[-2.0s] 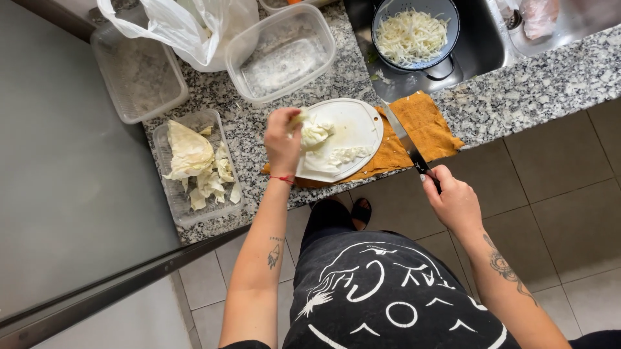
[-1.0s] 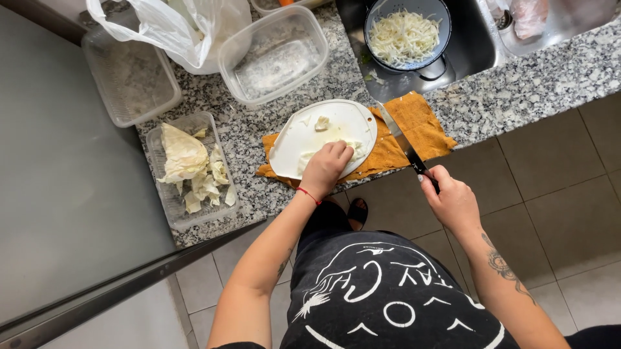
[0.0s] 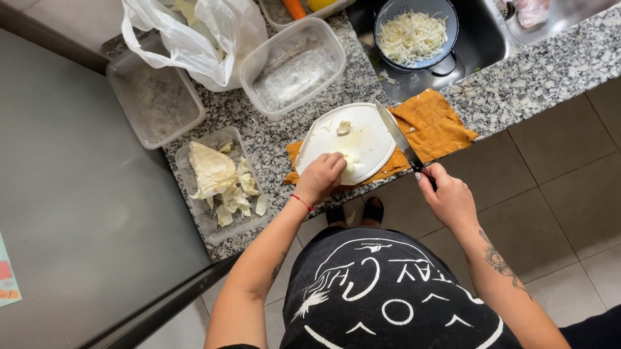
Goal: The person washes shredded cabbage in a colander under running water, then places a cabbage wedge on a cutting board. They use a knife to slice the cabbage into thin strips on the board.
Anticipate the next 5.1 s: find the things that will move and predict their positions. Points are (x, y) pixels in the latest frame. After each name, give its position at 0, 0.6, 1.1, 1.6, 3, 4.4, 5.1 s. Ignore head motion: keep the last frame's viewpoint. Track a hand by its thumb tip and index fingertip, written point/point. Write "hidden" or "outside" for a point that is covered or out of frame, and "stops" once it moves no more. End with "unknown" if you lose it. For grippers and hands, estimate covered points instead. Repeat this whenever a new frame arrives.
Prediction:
black-handled kitchen knife: (406, 147) (413, 152) (384, 165) (357, 178) (375, 187) (412, 156) (435, 149)
pale green bunch of cabbage leaves: (346, 164) (353, 143) (353, 143) (353, 143) (353, 143) (359, 143) (361, 134)
small whitish cabbage core chunk: (343, 127) (334, 128) (325, 130) (301, 145) (320, 158) hidden hidden
left hand: (337, 169)/(342, 166) (344, 124)/(349, 118) (330, 131)/(324, 124) (304, 148)/(297, 142) (324, 166)/(320, 153) (350, 158)/(353, 145) (370, 146)/(355, 135)
right hand: (419, 178)/(426, 178) (423, 185)/(429, 187) (408, 197)/(414, 198) (386, 202)/(394, 203) (394, 206)/(404, 205) (432, 194)/(440, 195) (458, 184)/(464, 185)

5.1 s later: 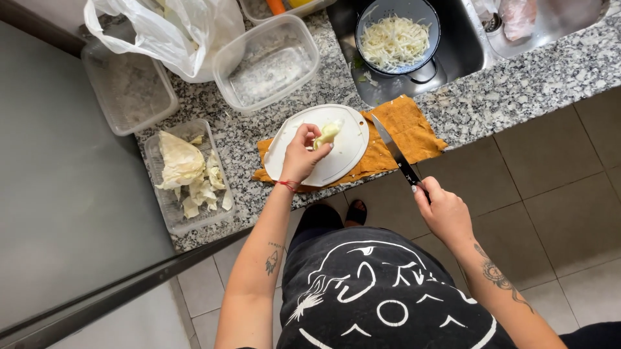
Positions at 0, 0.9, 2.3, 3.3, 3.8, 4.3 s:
black-handled kitchen knife: (397, 155) (355, 149) (348, 144) (345, 142) (337, 137) (342, 141)
right hand: (416, 192)/(422, 193) (374, 167)/(380, 165) (364, 164)/(372, 161) (364, 162)/(370, 159) (348, 155)/(356, 154) (362, 162)/(368, 159)

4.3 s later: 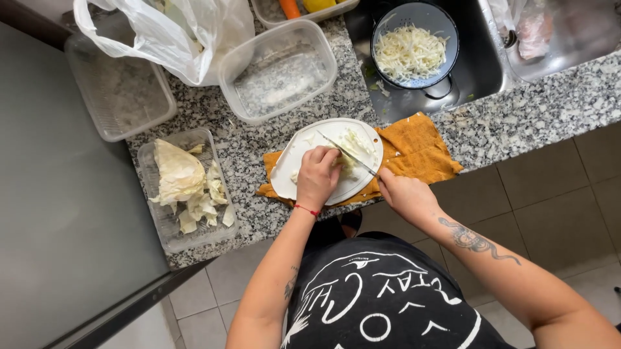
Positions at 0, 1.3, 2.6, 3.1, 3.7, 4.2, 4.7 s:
black-handled kitchen knife: (359, 162) (355, 160) (355, 165) (344, 155) (352, 163) (343, 157) (352, 165)
right hand: (379, 186)/(385, 183) (374, 181)/(378, 178) (373, 185)/(378, 181) (358, 175)/(364, 173) (370, 185)/(377, 182) (358, 177)/(365, 175) (370, 187)/(377, 183)

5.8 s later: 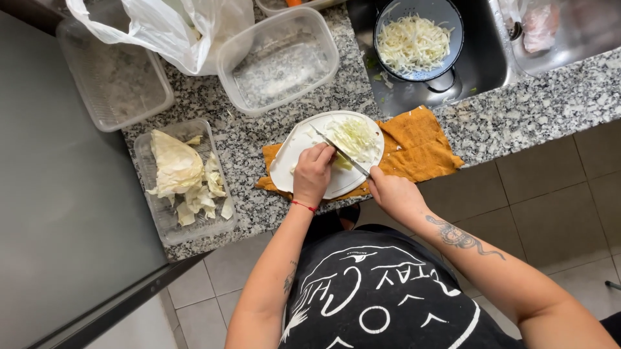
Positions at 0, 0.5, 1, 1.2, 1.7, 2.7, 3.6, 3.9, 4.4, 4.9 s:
black-handled kitchen knife: (352, 161) (341, 154) (348, 161) (344, 157) (357, 157) (355, 158) (336, 157) (348, 163) (363, 158) (364, 163)
left hand: (333, 157)/(333, 152) (332, 155)/(333, 152) (334, 156)/(330, 154) (334, 156)/(330, 154) (333, 156)/(329, 156) (327, 157)/(329, 158) (334, 165)/(329, 155) (331, 164)/(330, 156) (326, 144)/(328, 137) (326, 149)/(327, 146)
right hand: (369, 184)/(376, 181) (355, 174)/(362, 174) (364, 184)/(370, 181) (359, 179)/(366, 178) (374, 180)/(382, 180) (371, 181)/(379, 180) (349, 177)/(356, 175) (364, 184)/(370, 182) (379, 185)/(389, 186) (381, 190)/(391, 191)

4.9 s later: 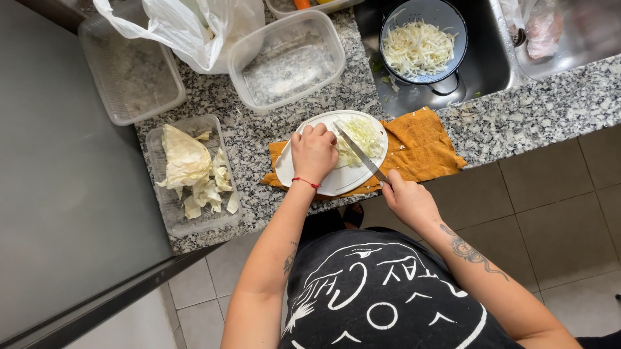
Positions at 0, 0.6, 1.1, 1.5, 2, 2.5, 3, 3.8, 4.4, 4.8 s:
black-handled kitchen knife: (367, 161) (368, 151) (373, 144) (364, 164) (367, 172) (366, 168) (361, 171) (357, 164) (357, 166) (352, 159)
left hand: (331, 148)/(331, 145) (275, 101)/(275, 95) (273, 38)/(277, 39) (339, 170)/(338, 166) (336, 160)/(338, 161) (341, 162)/(342, 163) (340, 158)/(343, 157) (340, 156)/(341, 154) (334, 155)/(334, 154) (334, 157)/(335, 154)
right hand: (383, 187)/(393, 189) (383, 180)/(393, 181) (387, 173)/(396, 178) (384, 193)/(395, 195) (389, 201)/(398, 203) (387, 201)/(397, 202) (378, 199)/(386, 198) (373, 187)/(378, 186) (373, 189)/(378, 188) (368, 182)/(375, 181)

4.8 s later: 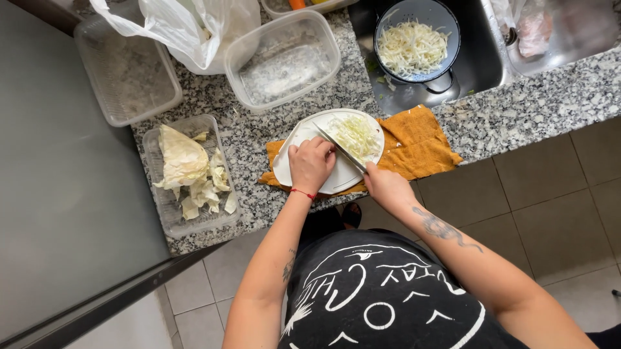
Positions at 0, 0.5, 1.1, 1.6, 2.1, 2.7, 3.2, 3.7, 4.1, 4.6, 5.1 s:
black-handled kitchen knife: (349, 156) (352, 161) (358, 156) (363, 161) (365, 161) (368, 164) (360, 165) (369, 162) (354, 161) (357, 162) (345, 157)
left hand: (332, 154)/(332, 151) (328, 151)/(327, 150) (328, 150)/(328, 149) (326, 174)/(322, 159) (311, 148)/(310, 143) (333, 156)/(335, 151) stops
right hand: (366, 178)/(372, 177) (369, 185)/(376, 184) (373, 178)/(381, 177) (379, 184)/(389, 184) (382, 187)/(393, 187) (385, 190)/(394, 190) (379, 185)/(386, 184) (388, 187)/(396, 186) (367, 179)/(375, 180) (376, 186)/(382, 184) (359, 177)/(365, 176)

